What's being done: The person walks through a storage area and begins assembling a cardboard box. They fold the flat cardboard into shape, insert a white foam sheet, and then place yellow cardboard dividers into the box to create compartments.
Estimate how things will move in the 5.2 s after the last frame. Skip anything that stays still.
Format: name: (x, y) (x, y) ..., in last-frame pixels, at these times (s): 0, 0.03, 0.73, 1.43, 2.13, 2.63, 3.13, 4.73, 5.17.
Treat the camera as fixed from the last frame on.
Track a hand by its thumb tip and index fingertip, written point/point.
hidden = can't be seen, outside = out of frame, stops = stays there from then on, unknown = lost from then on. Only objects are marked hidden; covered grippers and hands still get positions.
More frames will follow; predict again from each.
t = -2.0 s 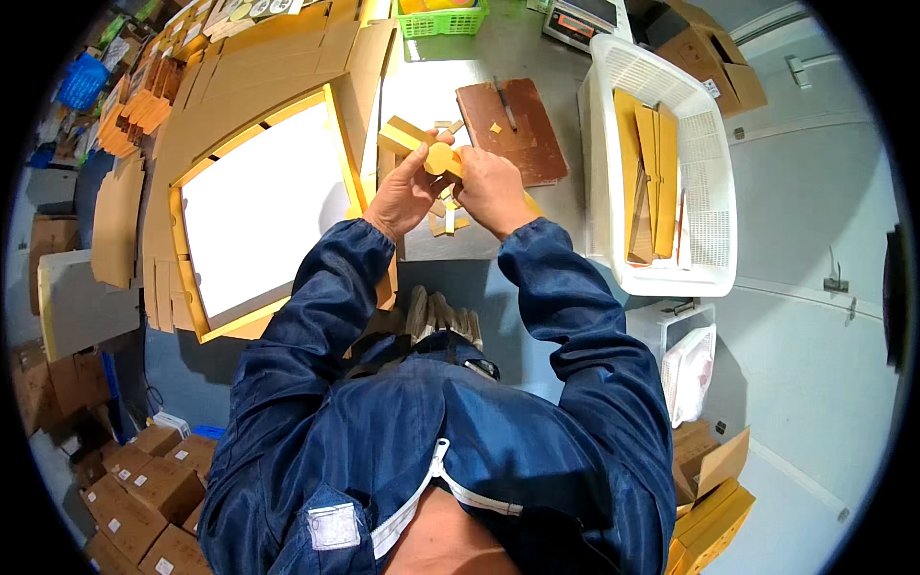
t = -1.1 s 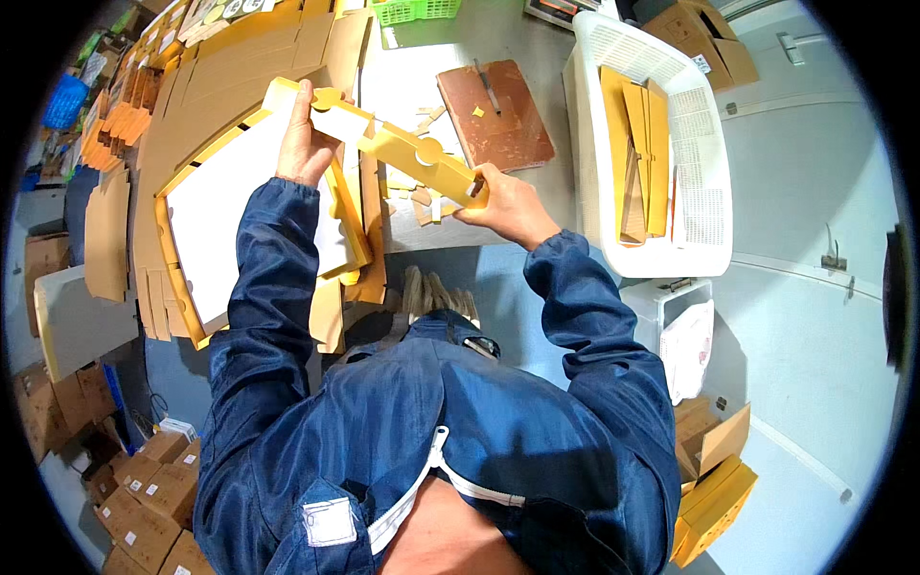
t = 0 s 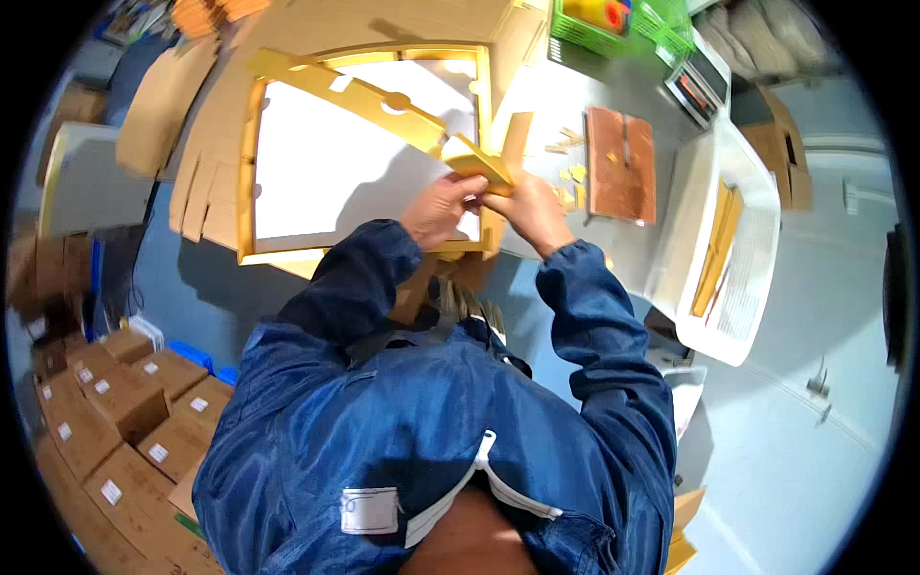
yellow box tray with white lining: (367, 158) (367, 158) (367, 158) (351, 140) (363, 149) (373, 150) (373, 150) (355, 96) (357, 159)
long yellow cardboard divider: (410, 121) (404, 123) (341, 148) (350, 147) (362, 141) (360, 145) (367, 135) (321, 168) (321, 168)
left hand: (481, 176)/(494, 171) (480, 176)/(494, 173) (260, 191)/(262, 158) (273, 189)/(272, 173) (278, 181)/(272, 173) (267, 188)/(266, 186) (457, 146)/(455, 122) (265, 217)/(290, 172) (383, 268)/(376, 245)
right hand: (483, 198)/(496, 181) (479, 198)/(492, 182) (473, 138)/(477, 124) (276, 187)/(271, 169) (287, 158)/(289, 149) (278, 162)/(280, 158) (504, 162)/(524, 141) (718, 284)/(719, 284) (680, 257)/(685, 254)

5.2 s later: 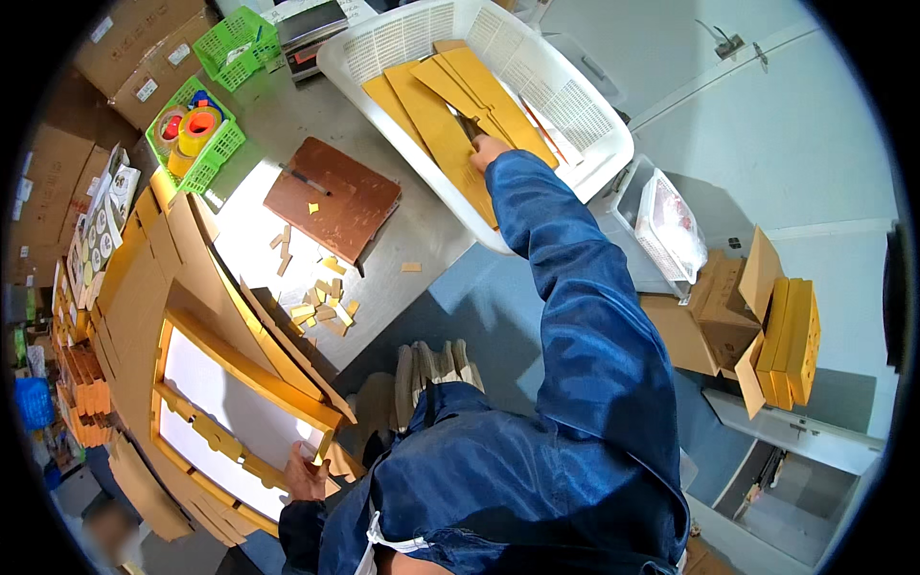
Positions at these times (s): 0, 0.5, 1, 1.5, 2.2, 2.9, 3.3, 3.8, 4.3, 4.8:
yellow box tray with white lining: (234, 421) (237, 419) (226, 448) (239, 445) stops
short yellow cardboard divider: (503, 108) (484, 92) (489, 84) (249, 298) (298, 339) (286, 323) (287, 386) (275, 410) (224, 455) (228, 505)
short yellow cardboard divider: hidden hidden hidden (257, 303) (304, 325) (291, 315) (267, 308) (279, 310) (286, 314) (286, 314)
left hand: (318, 457)/(303, 446) (332, 457)/(314, 440) (288, 415)/(264, 406) (288, 348)/(287, 332) (287, 327)/(288, 314) (288, 314)/(286, 306) (318, 305)/(310, 294) (265, 357)/(258, 348) (227, 448)/(224, 438) (207, 498)/(208, 472)
right hand: (478, 153)/(481, 143) (502, 147)/(523, 128) (511, 126)/(534, 100) (345, 321)/(329, 267) (310, 306)/(308, 311) (316, 258)/(328, 266) (286, 323)/(279, 287) (280, 315)/(263, 281) (261, 446)/(215, 412) (265, 497)/(239, 464)

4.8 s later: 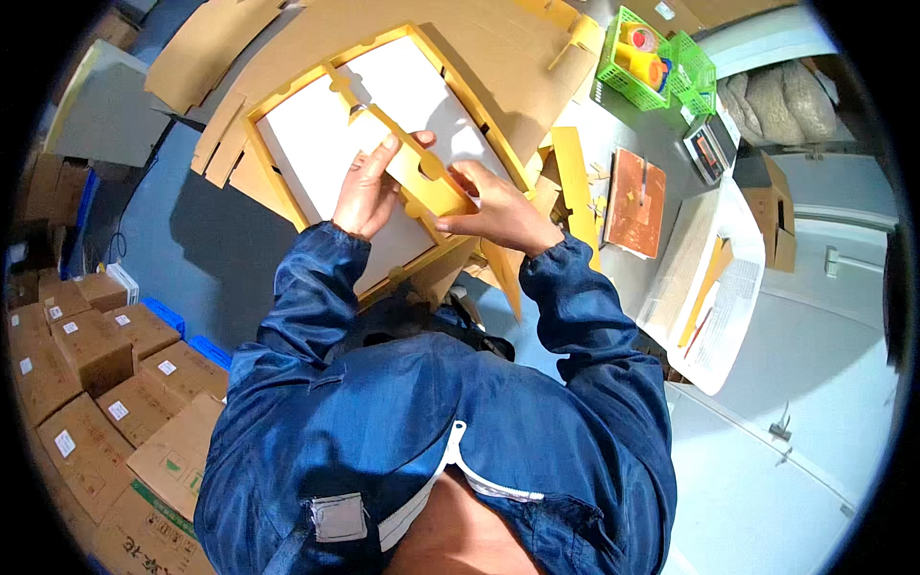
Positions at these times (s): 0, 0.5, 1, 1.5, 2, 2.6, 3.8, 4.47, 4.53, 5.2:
yellow box tray with white lining: (385, 155) (385, 155) (385, 155) (385, 155) (385, 155) (385, 155) (408, 161) (423, 166) (410, 164) (411, 170)
short yellow cardboard divider: (424, 175) (394, 175) (351, 164) (321, 188) (353, 167) (435, 227) (400, 187) (394, 185) (381, 183) (396, 183)
left hand: (399, 136)/(426, 134) (322, 108)/(351, 107) (274, 119)/(309, 103) (375, 208)/(401, 189) (381, 239)/(389, 217) (359, 258)/(349, 253) (324, 208)/(320, 197) (321, 202)/(321, 184) (316, 197)/(314, 178) (385, 191)/(382, 175)
right hand: (438, 223)/(449, 177) (434, 251)/(445, 205) (439, 231)/(447, 227) (421, 219)/(429, 210) (446, 217)/(453, 210) (460, 235)/(431, 175) (347, 190)/(355, 185) (340, 186)/(341, 180) (334, 185)/(335, 176) (413, 191)/(425, 185)

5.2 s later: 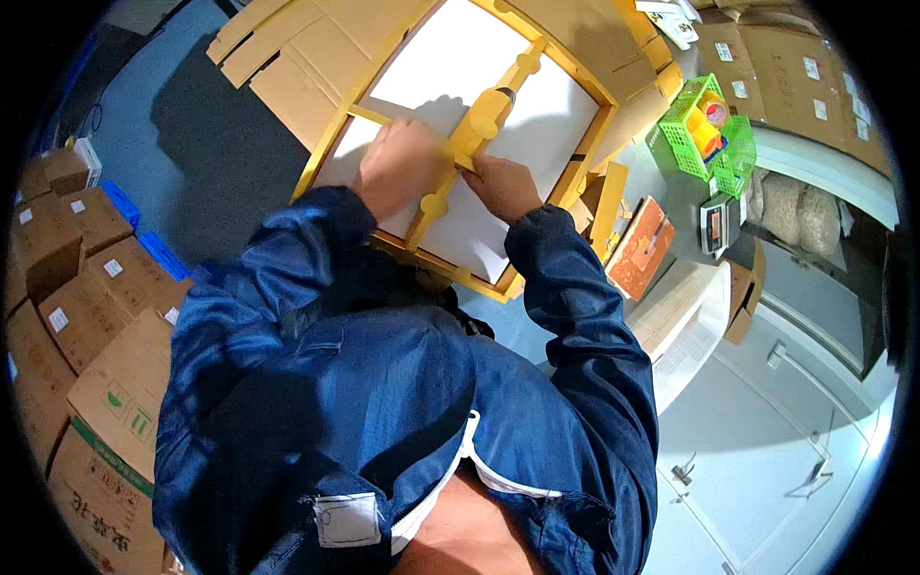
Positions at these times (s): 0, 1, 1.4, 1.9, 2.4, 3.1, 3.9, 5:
yellow box tray with white lining: (463, 147) (463, 147) (463, 147) (453, 134) (465, 133) (476, 133) stops
short yellow cardboard divider: (608, 213) (608, 213) (608, 213) (608, 213) (608, 213) (608, 215) (605, 232) (565, 236)
left hand: (438, 164)/(440, 144) (455, 172)/(443, 163) (480, 192)/(482, 168) (495, 198)/(500, 194) (508, 208)/(515, 201) (602, 212)/(602, 210) (622, 164)/(624, 177) (571, 235)/(558, 224)
right hand: (465, 173)/(477, 170) (463, 169)/(467, 167) (510, 176)/(522, 152) (503, 240)/(518, 239) (532, 230)/(546, 226) (577, 244)/(634, 228) (577, 287)/(595, 255) (593, 254)/(598, 250)

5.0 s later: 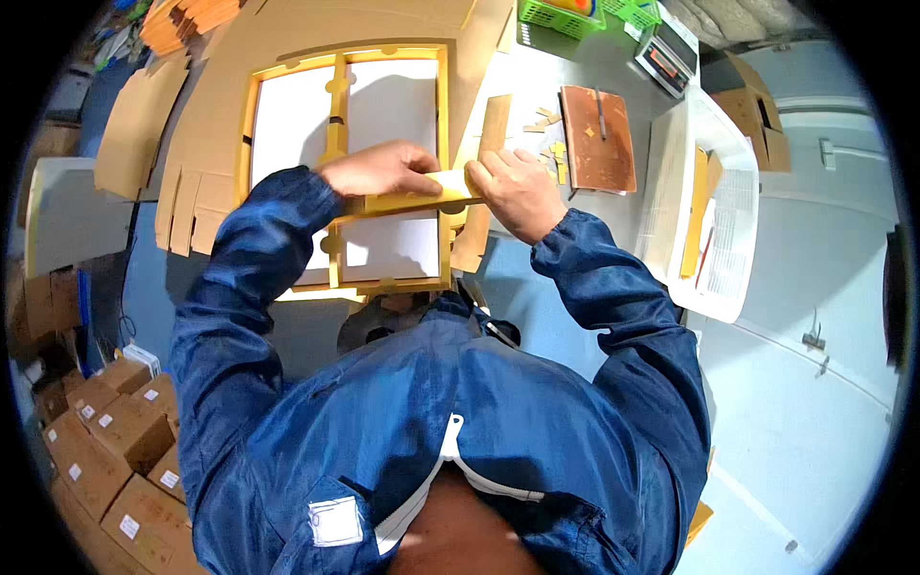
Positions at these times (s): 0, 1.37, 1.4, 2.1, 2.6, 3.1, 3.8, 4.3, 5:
short yellow cardboard divider: (438, 190) (409, 180) (406, 180) (336, 120) (332, 125) (340, 123) (343, 112) stops
left hand: (438, 185)/(434, 183) (334, 235)/(333, 234) (327, 230)/(325, 220) (269, 170)/(252, 162) (265, 170)/(254, 165) (321, 131)/(324, 114) (354, 131)/(344, 132) (346, 132)/(338, 130) (423, 130)/(420, 118)
right hand: (487, 182)/(485, 176) (348, 226)/(341, 201) (343, 222)/(339, 199) (297, 131)/(303, 124) (287, 132)/(292, 129) (363, 127)/(379, 110) (364, 119)/(377, 121) (366, 121)/(376, 126) (441, 174)/(461, 165)

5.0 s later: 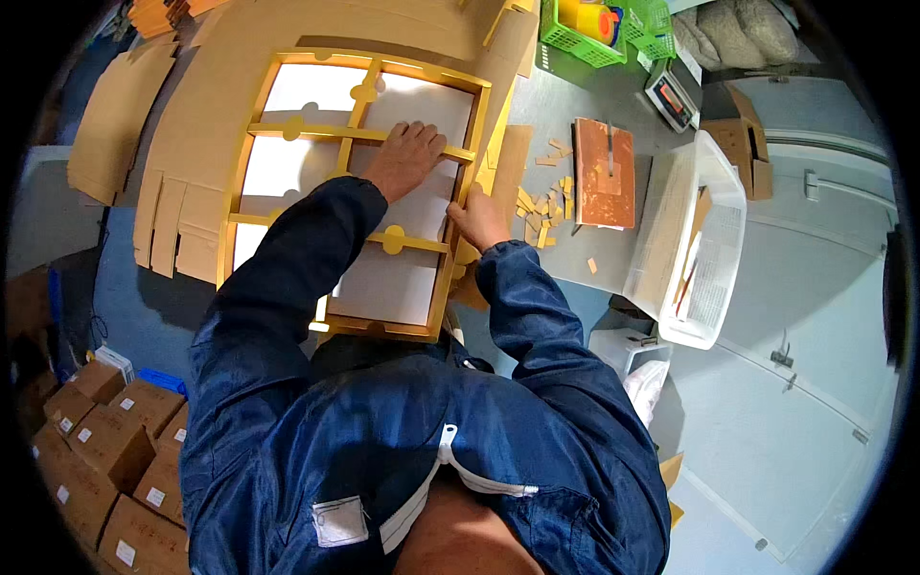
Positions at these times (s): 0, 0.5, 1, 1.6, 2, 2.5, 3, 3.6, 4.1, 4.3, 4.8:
yellow box tray with white lining: (349, 190) (351, 190) (350, 179) (349, 174) (353, 182) (354, 176) (338, 158) (684, 469) outside outside (644, 565)
left hand: (441, 159)/(439, 146) (421, 155)/(422, 151) (433, 141)/(432, 135) (440, 149)/(443, 142) (283, 148)/(274, 127) (236, 255)/(232, 247) (253, 254)/(261, 247) (579, 420)/(607, 392) (686, 562)/(683, 559) (666, 561)/(663, 558) (659, 549)/(662, 545)
right hand: (453, 206)/(472, 196) (449, 207)/(461, 202) (451, 198)/(464, 197) (447, 193)/(459, 189) (493, 159)/(499, 151) (481, 255)/(486, 242) (443, 310)/(463, 279) (591, 561)/(603, 547) outside/(514, 572) (519, 569)/(520, 567) (539, 563)/(541, 559)

